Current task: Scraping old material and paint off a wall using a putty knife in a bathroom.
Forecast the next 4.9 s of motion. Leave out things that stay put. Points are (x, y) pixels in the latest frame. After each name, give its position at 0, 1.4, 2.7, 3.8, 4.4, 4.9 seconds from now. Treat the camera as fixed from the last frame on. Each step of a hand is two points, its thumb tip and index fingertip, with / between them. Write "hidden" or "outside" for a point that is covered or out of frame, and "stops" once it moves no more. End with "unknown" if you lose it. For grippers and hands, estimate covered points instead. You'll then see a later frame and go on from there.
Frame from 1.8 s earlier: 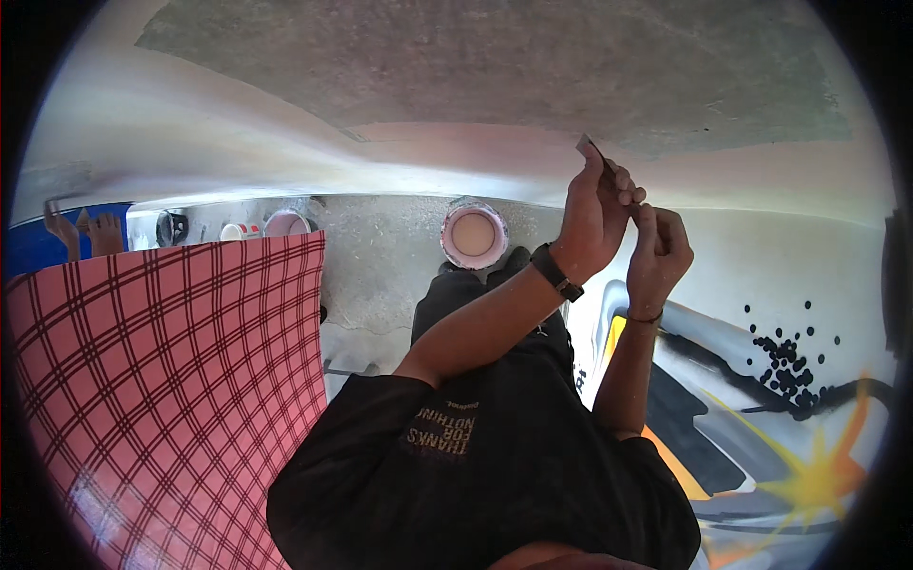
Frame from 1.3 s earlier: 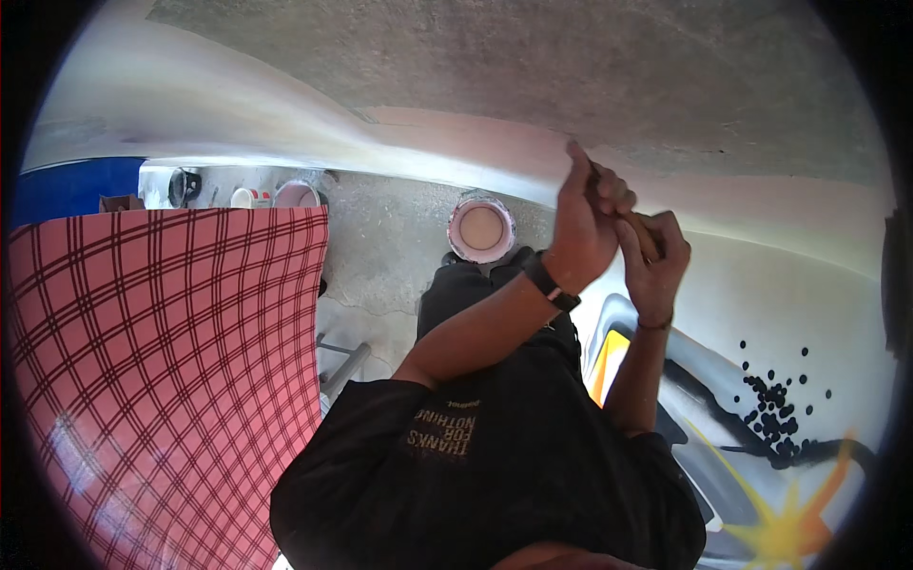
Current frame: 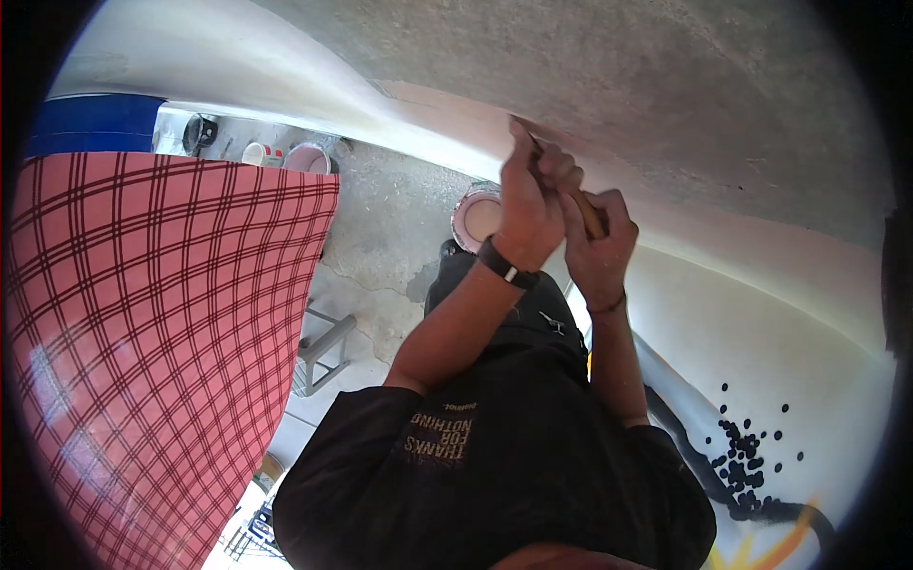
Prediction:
putty knife with wooden handle: (564, 178) (488, 161) (438, 185) (675, 325) (698, 269) (694, 259)
left hand: (513, 121)/(539, 156) (438, 101)/(462, 130) (406, 176)/(409, 183) (614, 304)/(612, 305) (654, 272)/(636, 279) (673, 252)/(655, 264)
right hand: (567, 198)/(586, 206) (489, 175)/(509, 184) (462, 220)/(475, 204) (720, 330)/(703, 329) (740, 320)/(715, 313) (733, 316)/(710, 313)

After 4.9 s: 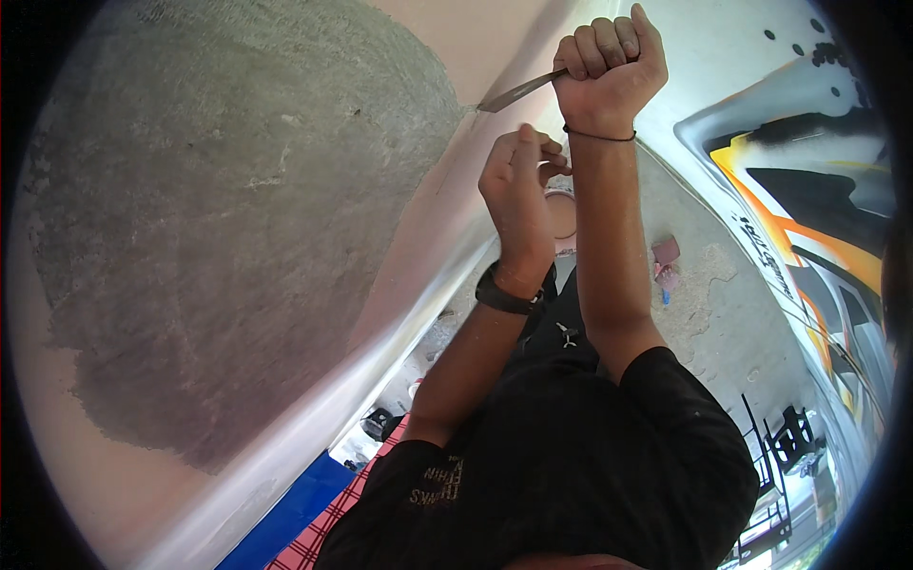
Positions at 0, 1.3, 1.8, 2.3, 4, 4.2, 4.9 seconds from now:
putty knife with wooden handle: (545, 80) (554, 82) (543, 82) (535, 94) (554, 117) (537, 110) (543, 102)
left hand: (525, 126)/(554, 137) (489, 107)/(538, 83) (477, 112)/(531, 84) (472, 123)/(523, 91) (469, 126)/(501, 114) (456, 131)/(488, 114) (470, 123)/(506, 107)
right hand: (641, 10)/(635, 57) (635, 4)/(634, 45) (625, 3)/(632, 48) (633, 12)/(624, 57) (577, 127)/(586, 114) (561, 116)/(569, 101) (572, 101)/(576, 90)

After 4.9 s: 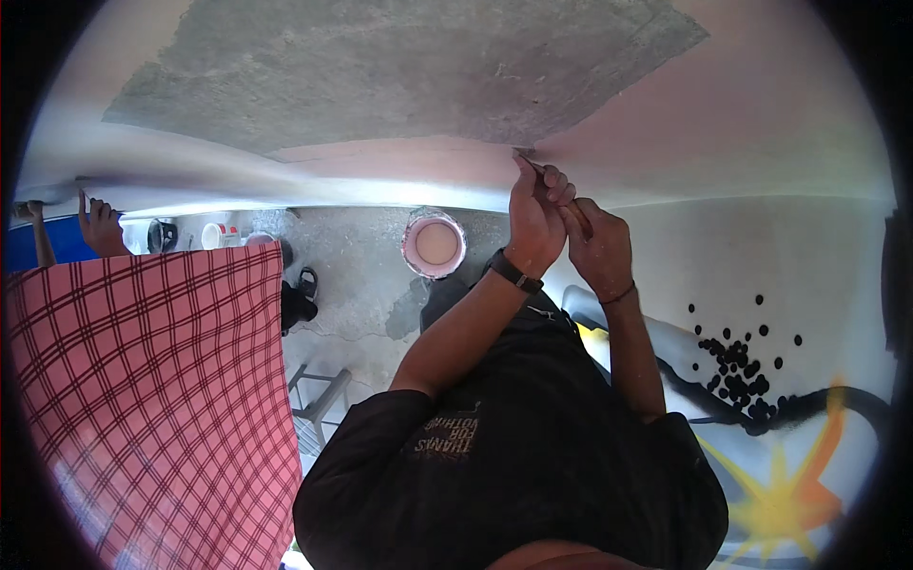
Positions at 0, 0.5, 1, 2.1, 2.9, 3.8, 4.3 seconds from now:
putty knife with wooden handle: (559, 195) (578, 205) (570, 207) (550, 210) (488, 192) (375, 223) (487, 213)
left hand: (521, 155)/(545, 175) (537, 165)/(561, 186) (530, 168)/(556, 187) (516, 172)/(537, 190) (442, 159)/(469, 176) (369, 196)/(388, 204) (482, 202)/(494, 211)
right hand: (570, 211)/(577, 211) (584, 222)/(592, 224) (579, 222)/(586, 225) (557, 231)/(567, 234) (495, 210)/(509, 213) (391, 214)/(390, 205) (513, 181)/(496, 182)

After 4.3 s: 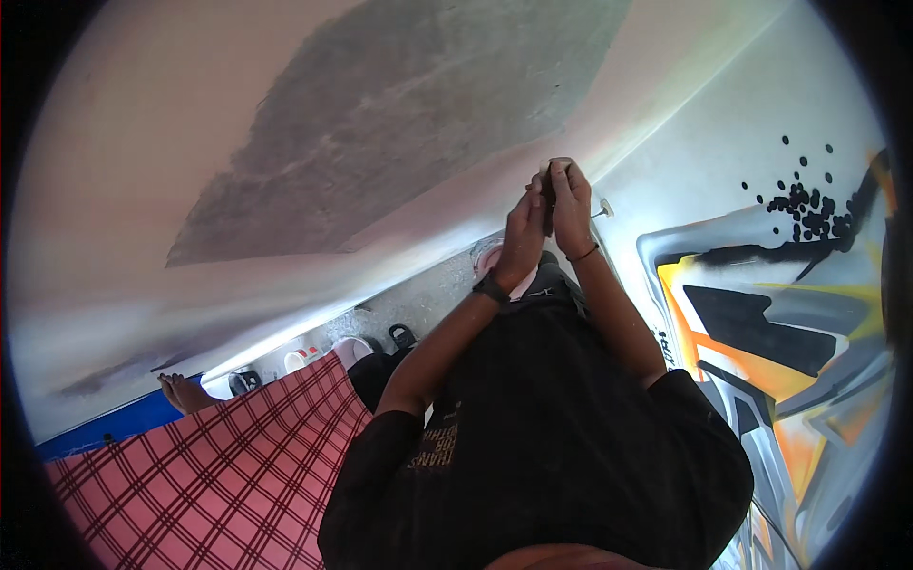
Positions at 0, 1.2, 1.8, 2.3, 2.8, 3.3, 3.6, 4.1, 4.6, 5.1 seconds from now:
putty knife with wooden handle: (549, 201) (557, 167) (555, 167) (555, 165) (549, 167) (547, 159) (551, 165) (557, 162) stops
left hand: (540, 195)/(552, 198) (541, 154)/(555, 166) (539, 152)/(556, 169) (537, 153)/(554, 169) (532, 155)/(547, 167) (528, 147)/(547, 163) (534, 153)/(550, 167) (538, 153)/(555, 170) stops
right hand: (556, 162)/(542, 171) (554, 140)/(550, 153) (552, 143)/(549, 152) (549, 141)/(546, 149) (545, 143)/(541, 152) (542, 137)/(539, 149) (546, 140)/(542, 149) (551, 138)/(548, 150) stops

